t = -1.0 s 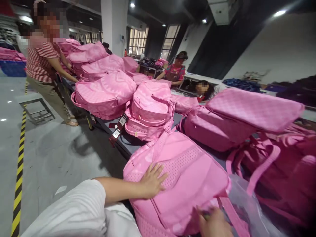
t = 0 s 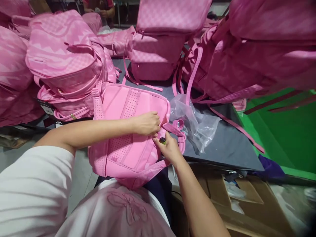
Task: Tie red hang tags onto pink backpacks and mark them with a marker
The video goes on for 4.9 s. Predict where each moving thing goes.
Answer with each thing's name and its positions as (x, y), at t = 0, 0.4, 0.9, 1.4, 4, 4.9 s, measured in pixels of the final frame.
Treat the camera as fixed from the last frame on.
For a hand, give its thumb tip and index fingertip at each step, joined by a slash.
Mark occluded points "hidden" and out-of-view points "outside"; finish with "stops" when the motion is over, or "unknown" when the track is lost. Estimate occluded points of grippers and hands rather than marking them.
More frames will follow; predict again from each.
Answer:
pink backpack: (131, 132) (133, 130) (133, 130) (134, 129) (120, 161) (135, 159)
green marker with black end: (162, 140) (163, 142) (162, 142) (174, 148) (145, 150) (146, 145)
left hand: (156, 137)/(152, 133) (158, 116)/(153, 113) (154, 125)/(149, 119) (149, 134)/(150, 130) (128, 143)/(128, 139) (132, 131)/(145, 112)
right hand: (154, 138)/(158, 138) (154, 138)/(160, 137) (154, 139)/(159, 137) (179, 139)/(168, 139) (134, 144)/(133, 133) (138, 143)/(139, 136)

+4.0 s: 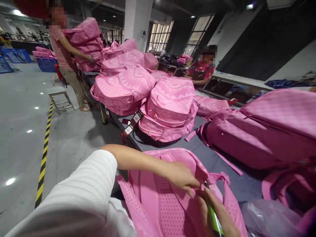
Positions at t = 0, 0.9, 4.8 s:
pink backpack: (173, 197) (184, 213) (176, 199)
green marker with black end: (214, 219) (215, 213) (209, 198)
left hand: (197, 191)/(195, 187) (193, 183)/(226, 180) (191, 169)/(201, 160)
right hand: (201, 198)/(204, 187) (205, 202)/(208, 196) (205, 196)/(200, 192)

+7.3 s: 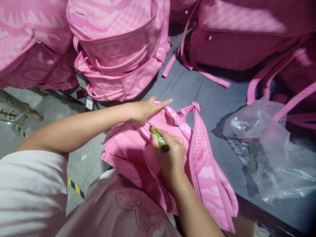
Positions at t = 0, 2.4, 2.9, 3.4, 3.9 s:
pink backpack: (160, 161) (156, 149) (146, 146) (153, 166) (176, 207)
green marker with black end: (159, 139) hidden hidden outside (303, 230)
left hand: (143, 124)/(172, 99) (145, 126)/(172, 101) (145, 129)/(171, 104) (145, 118)/(169, 98) (183, 161)/(199, 163)

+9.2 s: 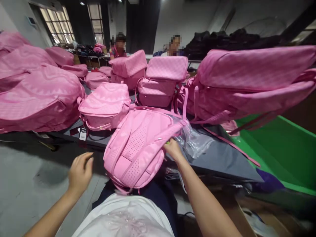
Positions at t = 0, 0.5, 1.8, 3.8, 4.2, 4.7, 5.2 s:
pink backpack: (138, 146) (142, 143) (143, 140) (144, 137) (138, 142) (144, 137) (145, 136)
green marker with black end: hidden (173, 147) (150, 150) hidden (171, 117) (177, 139) (178, 140)
left hand: (96, 158)/(100, 147) (160, 144)/(162, 140) (163, 129)/(161, 128) (155, 116)/(149, 114) (156, 128)/(159, 124) (154, 132)/(153, 134) (155, 135)/(153, 138)
right hand: (161, 141)/(163, 138) (165, 148)/(165, 147) (146, 156)/(144, 143) (162, 121)/(160, 123) (175, 109)/(169, 115) (171, 135)/(173, 135) (167, 136)/(167, 139)

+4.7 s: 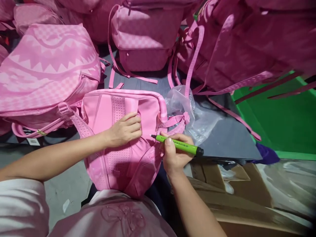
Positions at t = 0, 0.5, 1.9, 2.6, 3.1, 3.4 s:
pink backpack: (123, 142) (126, 138) (125, 133) (125, 140) (129, 151) (134, 167)
green marker with black end: (178, 145) (178, 146) (167, 143) (163, 142) (166, 154) hidden
left hand: (139, 131)/(137, 133) (140, 136)/(137, 139) (140, 137)/(140, 141) (140, 137)/(138, 139) (146, 128)/(147, 126) (148, 189)/(145, 169)
right hand: (166, 138)/(170, 135) (160, 139)/(160, 142) (150, 140)/(153, 141) (148, 139)/(150, 142) (153, 146)/(160, 128) unknown

